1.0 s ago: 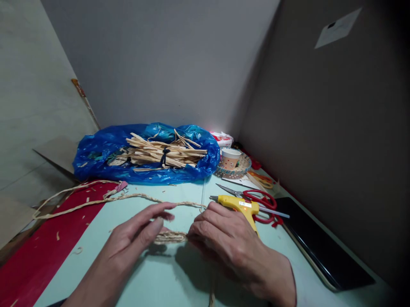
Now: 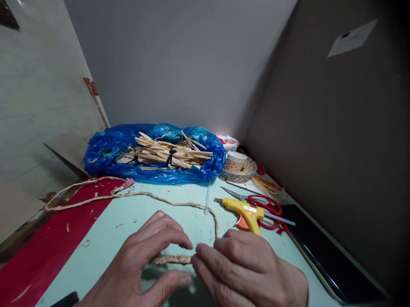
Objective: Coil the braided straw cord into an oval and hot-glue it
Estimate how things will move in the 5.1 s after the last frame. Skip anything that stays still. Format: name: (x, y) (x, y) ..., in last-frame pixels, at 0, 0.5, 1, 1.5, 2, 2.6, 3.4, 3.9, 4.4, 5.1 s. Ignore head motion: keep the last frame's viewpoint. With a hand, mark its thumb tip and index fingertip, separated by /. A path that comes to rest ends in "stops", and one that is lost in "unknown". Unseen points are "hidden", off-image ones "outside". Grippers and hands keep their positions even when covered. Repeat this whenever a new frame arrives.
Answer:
braided straw cord coil: (174, 259) (182, 271) (184, 262) (185, 254) (185, 250) (185, 252) (176, 273) (178, 276) (175, 275) (173, 261)
left hand: (186, 262)/(192, 256) (180, 264)/(197, 271) unknown
right hand: (206, 272)/(193, 264) (185, 291)/(183, 277) (203, 265)/(197, 222) (216, 248)/(201, 259) (208, 255)/(203, 267) (210, 250)/(196, 255) (213, 259)/(199, 261) (221, 253)/(205, 249) (216, 256)/(202, 251) (213, 250)/(201, 250)

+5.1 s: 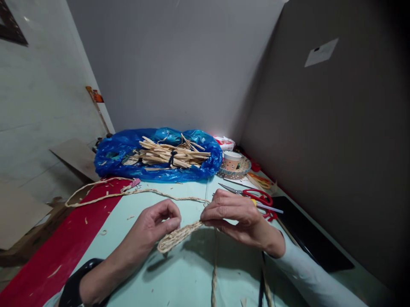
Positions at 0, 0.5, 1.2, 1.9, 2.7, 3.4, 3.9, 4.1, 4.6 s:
braided straw cord coil: (179, 236) (177, 240) (187, 229) (181, 229) (181, 236) (181, 242) (182, 241) (185, 230) (188, 232)
left hand: (184, 218)/(179, 225) (186, 216)/(172, 239) (191, 226)/(192, 233) (186, 214)/(191, 225) (186, 225)/(187, 229) (192, 223)/(193, 227) (192, 225)/(189, 223) (189, 220)/(185, 213) (191, 229)/(197, 226)
right hand: (209, 225)/(201, 226) (207, 227)/(198, 228) (198, 231)/(195, 227) (204, 226)/(195, 223) (191, 242)/(193, 241) (192, 241)/(192, 243) (197, 240)/(189, 243) (191, 262)/(186, 219) (200, 247)/(193, 245)

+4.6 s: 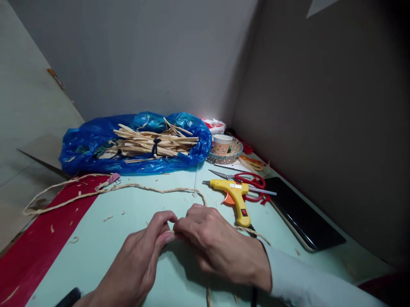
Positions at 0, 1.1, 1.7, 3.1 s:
braided straw cord coil: (171, 230) (175, 234) (170, 230) (145, 165)
left hand: (174, 228)/(182, 222) (183, 234)/(179, 253) (172, 227)/(169, 252) (141, 132)/(149, 133)
right hand: (187, 244)/(178, 243) (191, 224)/(179, 232) (188, 227)/(176, 223) (230, 200)/(233, 194)

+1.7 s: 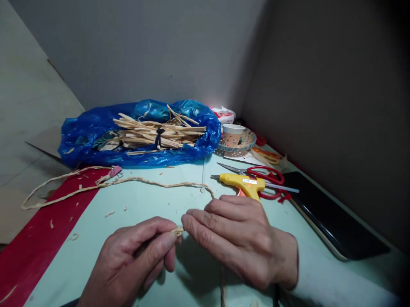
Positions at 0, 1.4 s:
braided straw cord coil: (177, 234) (145, 156)
left hand: (179, 230)/(175, 257) (139, 114)/(149, 118)
right hand: (200, 234)/(183, 225) (243, 197)/(246, 189)

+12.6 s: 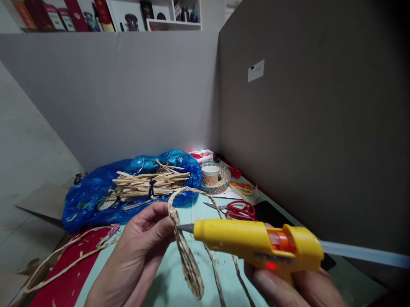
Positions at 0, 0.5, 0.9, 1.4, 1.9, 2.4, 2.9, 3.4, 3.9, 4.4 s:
braided straw cord coil: (188, 260) (185, 256) (170, 248) (114, 229) (133, 265) (163, 258) (159, 238) (165, 235) (177, 231) (182, 230)
yellow hot glue gun: hidden hidden hidden (210, 209) (212, 218) (221, 210) stops
left hand: (180, 214)/(172, 205) (178, 212)/(169, 202) (169, 210)/(158, 199) (130, 197)/(124, 195) (157, 225)/(155, 229) (180, 233)/(179, 243) (179, 216)/(177, 219) (179, 207)/(176, 205) stops

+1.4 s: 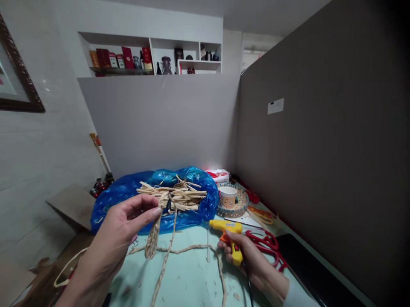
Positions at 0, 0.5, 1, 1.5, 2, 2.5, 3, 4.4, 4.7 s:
braided straw cord coil: (153, 235) (172, 271) (195, 271) (191, 251) (195, 249) (205, 247) (209, 248) (208, 224) (205, 229)
yellow hot glue gun: (229, 232) (232, 242) (247, 234) stops
left hand: (168, 207)/(161, 204) (191, 237)/(188, 241) (208, 250)/(207, 261) (207, 233)/(204, 236) (206, 223)/(202, 222) (207, 224)/(201, 219) (207, 223)/(201, 220) (191, 209)/(189, 209) (190, 210)/(188, 221)
right hand: (220, 228)/(217, 236) (231, 232)/(233, 236) (219, 239)/(212, 243) (225, 238)/(215, 231) (220, 239)/(213, 225) (218, 241)/(211, 225) (215, 248)/(206, 224) (218, 236)/(208, 218) (216, 240)/(204, 224)

